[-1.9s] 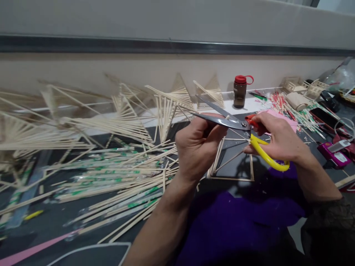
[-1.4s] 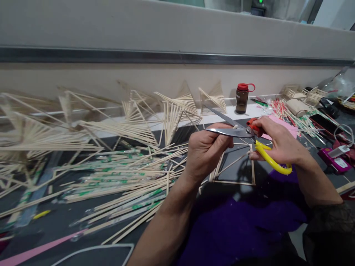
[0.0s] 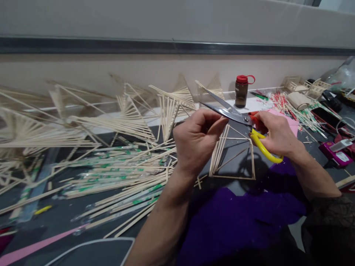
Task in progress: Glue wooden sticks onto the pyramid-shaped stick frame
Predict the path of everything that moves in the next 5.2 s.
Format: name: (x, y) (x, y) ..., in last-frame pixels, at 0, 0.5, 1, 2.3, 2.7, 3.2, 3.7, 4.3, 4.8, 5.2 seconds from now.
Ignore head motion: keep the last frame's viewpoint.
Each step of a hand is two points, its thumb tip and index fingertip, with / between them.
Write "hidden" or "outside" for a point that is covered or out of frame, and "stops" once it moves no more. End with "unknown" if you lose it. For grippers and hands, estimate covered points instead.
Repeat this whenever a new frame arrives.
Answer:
scissors with yellow and red handles: (248, 122) (252, 124) (258, 126) (254, 122) (249, 123) (256, 124) (248, 122) (255, 126) (250, 121) (250, 122)
thin wooden stick: (225, 116) (232, 115) (235, 120) (230, 116) (222, 114) (229, 116) (222, 111) (227, 117) (220, 112) (235, 118)
left hand: (227, 118)/(222, 124) (230, 122)/(225, 132) (240, 126)/(232, 140) (231, 118)/(227, 130) (224, 117)/(222, 124) (235, 118)/(229, 133) (225, 115)/(222, 124) (235, 120)/(229, 133) (220, 116)/(220, 119) (232, 123)/(231, 130)
right hand: (251, 136)/(256, 130) (258, 137)/(261, 131) (264, 135)/(264, 131) (259, 134)/(264, 130) (253, 135)/(260, 132) (258, 134)/(267, 132) (253, 133)/(263, 131) (257, 134)/(262, 131) (250, 132)/(263, 128) (242, 144)/(253, 125)

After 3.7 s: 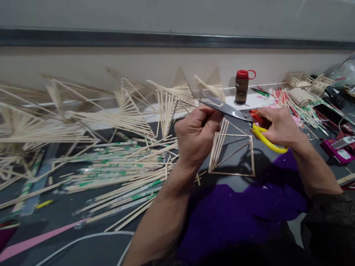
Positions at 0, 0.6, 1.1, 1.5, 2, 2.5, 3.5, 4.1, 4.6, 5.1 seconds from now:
scissors with yellow and red handles: (248, 118) (255, 122) (250, 117) (250, 118) (252, 120) (255, 124) (251, 120) (253, 122) (254, 123) (252, 121)
thin wooden stick: (221, 106) (226, 112) (219, 107) (234, 113) (236, 113) (240, 119) (235, 110) (238, 115) stops
left hand: (224, 110)/(221, 120) (234, 115)/(228, 128) (219, 111)/(218, 114) (231, 119)/(230, 125) (241, 119)/(232, 127) (246, 133)/(231, 134) (231, 120)/(233, 127) (240, 125)/(238, 131) (241, 129)/(236, 136) (239, 123)/(236, 137)
right hand: (253, 129)/(263, 128) (257, 130)/(263, 128) (250, 129)/(263, 124) (242, 140)/(253, 121) (247, 143)/(257, 126) (252, 151)/(257, 128) (241, 143)/(250, 122) (249, 147)/(252, 124) (249, 149)/(252, 124) (245, 147)/(252, 125)

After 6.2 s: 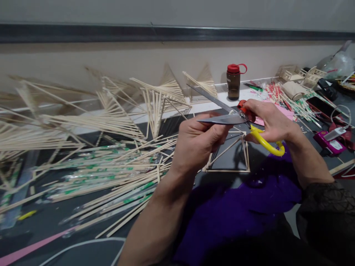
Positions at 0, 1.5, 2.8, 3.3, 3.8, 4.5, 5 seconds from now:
scissors with yellow and red handles: (245, 119) (240, 115) (280, 95) (277, 135) (277, 136) (278, 151) (278, 151)
thin wooden stick: (230, 113) (227, 110) hidden (226, 117) (220, 113) (211, 110) (211, 110)
left hand: (237, 123)/(225, 131) (223, 117)/(226, 122) unknown
right hand: (241, 141)/(242, 119) (235, 144)/(236, 113) (270, 108)/(280, 102) (277, 143)/(285, 141) (276, 143)/(284, 143) (253, 117)/(253, 118) (250, 118)/(250, 116)

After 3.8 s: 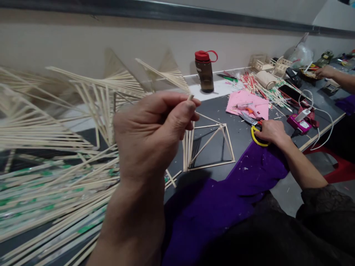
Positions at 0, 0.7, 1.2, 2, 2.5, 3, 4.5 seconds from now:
scissors with yellow and red handles: (256, 124) (243, 119) stops
thin wooden stick: (190, 100) (177, 96) (178, 98) (174, 96) (143, 104) (164, 110) (194, 137)
left hand: (192, 104)/(195, 101) (181, 102)/(187, 98) (181, 103)/(185, 98) (178, 103)/(184, 97) unknown
right hand: (256, 131)/(263, 130) (231, 108)/(231, 110) (228, 109)/(228, 108) (233, 76)/(230, 72) (201, 98)/(196, 104) (209, 115)/(207, 121) (192, 112)/(197, 109)

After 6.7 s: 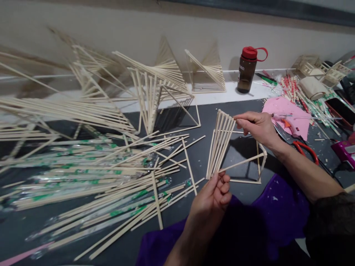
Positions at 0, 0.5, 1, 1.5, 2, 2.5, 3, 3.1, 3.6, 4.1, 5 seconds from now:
pink hot glue gun: (285, 119) (285, 119) (285, 119) (285, 119) (285, 119) (285, 119) (285, 119) (285, 119) (285, 119) (285, 119) (294, 123)
right hand: (237, 122)/(231, 122) (237, 121)/(230, 122) (236, 121)/(231, 121) (235, 121)/(231, 120) (236, 120)/(233, 120) (238, 118)/(235, 118) (242, 113)/(237, 115) (244, 111)/(240, 112) (316, 109)/(308, 112) (294, 129)/(294, 130) (298, 123)/(297, 129)

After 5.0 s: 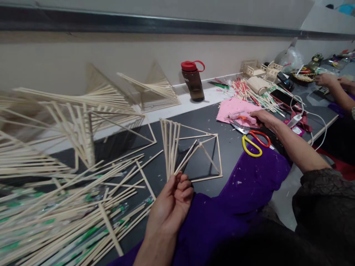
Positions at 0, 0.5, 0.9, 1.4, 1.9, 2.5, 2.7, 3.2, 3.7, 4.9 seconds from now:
pink hot glue gun: (243, 117) (243, 117) (243, 116) (229, 85) (205, 111) (202, 116) stops

